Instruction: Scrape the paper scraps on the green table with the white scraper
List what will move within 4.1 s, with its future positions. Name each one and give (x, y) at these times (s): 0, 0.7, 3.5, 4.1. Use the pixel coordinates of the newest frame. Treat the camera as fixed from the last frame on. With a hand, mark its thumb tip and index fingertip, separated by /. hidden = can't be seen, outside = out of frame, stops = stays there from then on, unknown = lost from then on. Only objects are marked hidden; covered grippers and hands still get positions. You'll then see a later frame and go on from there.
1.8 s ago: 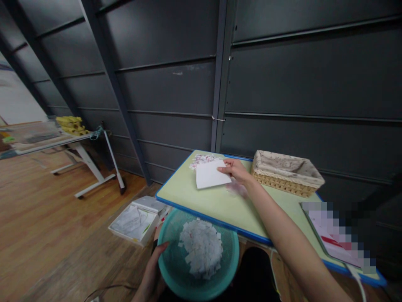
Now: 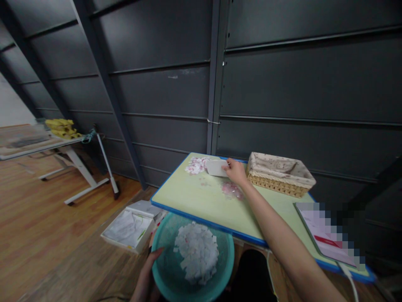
right hand: (225, 166)/(224, 166) (224, 167)/(224, 166) (229, 167)/(234, 166) (232, 168)/(235, 168)

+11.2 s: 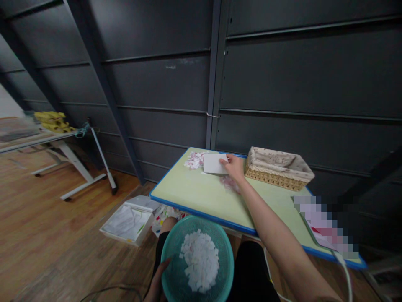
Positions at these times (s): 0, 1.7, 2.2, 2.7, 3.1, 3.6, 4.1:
white scraper: (215, 164) (215, 168) (213, 168) (212, 172) (211, 179) (204, 189) (212, 168)
small white paper scrap: hidden (203, 181) (203, 182) (202, 188) (201, 197) (195, 210) hidden
right hand: (222, 160)/(222, 159) (221, 163)/(221, 161) (220, 164)/(219, 162) (217, 167)/(216, 166) (215, 171)/(216, 170) (209, 181)/(209, 180) (217, 164)/(217, 163)

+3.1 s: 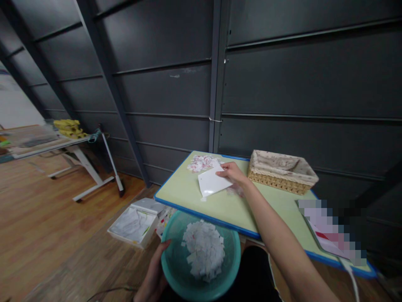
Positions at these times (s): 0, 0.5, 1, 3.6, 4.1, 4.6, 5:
white scraper: (214, 181) (206, 191) (214, 171) (222, 164) (225, 165) (224, 166) (222, 167)
small white paper scrap: (203, 199) (197, 212) hidden hidden hidden hidden hidden
left hand: (175, 244)/(176, 245) (176, 238)/(177, 236) (175, 238)/(179, 232) unknown
right hand: (217, 174)/(218, 173) (210, 184)/(211, 182) (219, 167)/(219, 166) (231, 160)/(230, 160) (233, 161)/(233, 160) (233, 161)/(232, 161) (231, 162)/(229, 162)

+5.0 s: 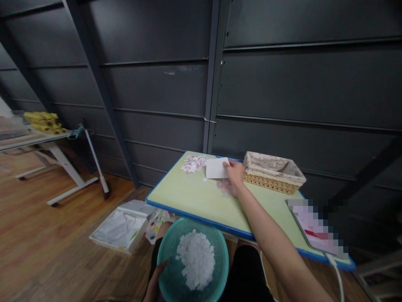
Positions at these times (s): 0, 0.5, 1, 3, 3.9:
white scraper: (217, 168) (211, 175) (206, 181) (200, 193) (190, 164)
teal plastic basin with white paper scraps: (193, 263) (190, 258) (191, 255) stops
small white paper scrap: (205, 180) (200, 189) (196, 200) (192, 216) hidden
left hand: (167, 261)/(171, 256) (166, 256)/(165, 253) (164, 249)/(168, 242) (166, 245)/(171, 239) (162, 251)/(166, 244)
right hand: (225, 163)/(224, 163) (218, 168)/(216, 171) (210, 174)/(213, 175) (206, 186)/(205, 185) (196, 164)/(195, 167)

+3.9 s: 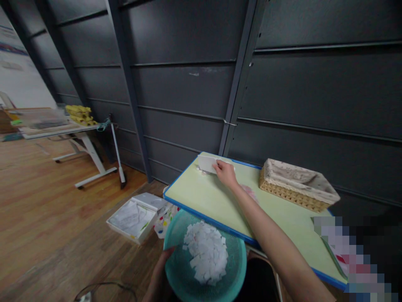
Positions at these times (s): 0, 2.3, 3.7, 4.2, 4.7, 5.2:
white scraper: (208, 164) (227, 168) (230, 169) (223, 177) (225, 177) (223, 185)
teal plastic basin with white paper scraps: (205, 256) (211, 266) hidden hidden (207, 264) (207, 264)
small white paper scrap: hidden (210, 186) (210, 186) (209, 188) (211, 195) (210, 202)
left hand: (175, 247)/(179, 241) (179, 229)/(172, 222) unknown
right hand: (214, 166)/(212, 168) (236, 170)/(233, 168) (239, 169)/(236, 168) (232, 175)/(232, 177) (233, 175)/(233, 176) (231, 181)/(236, 181)

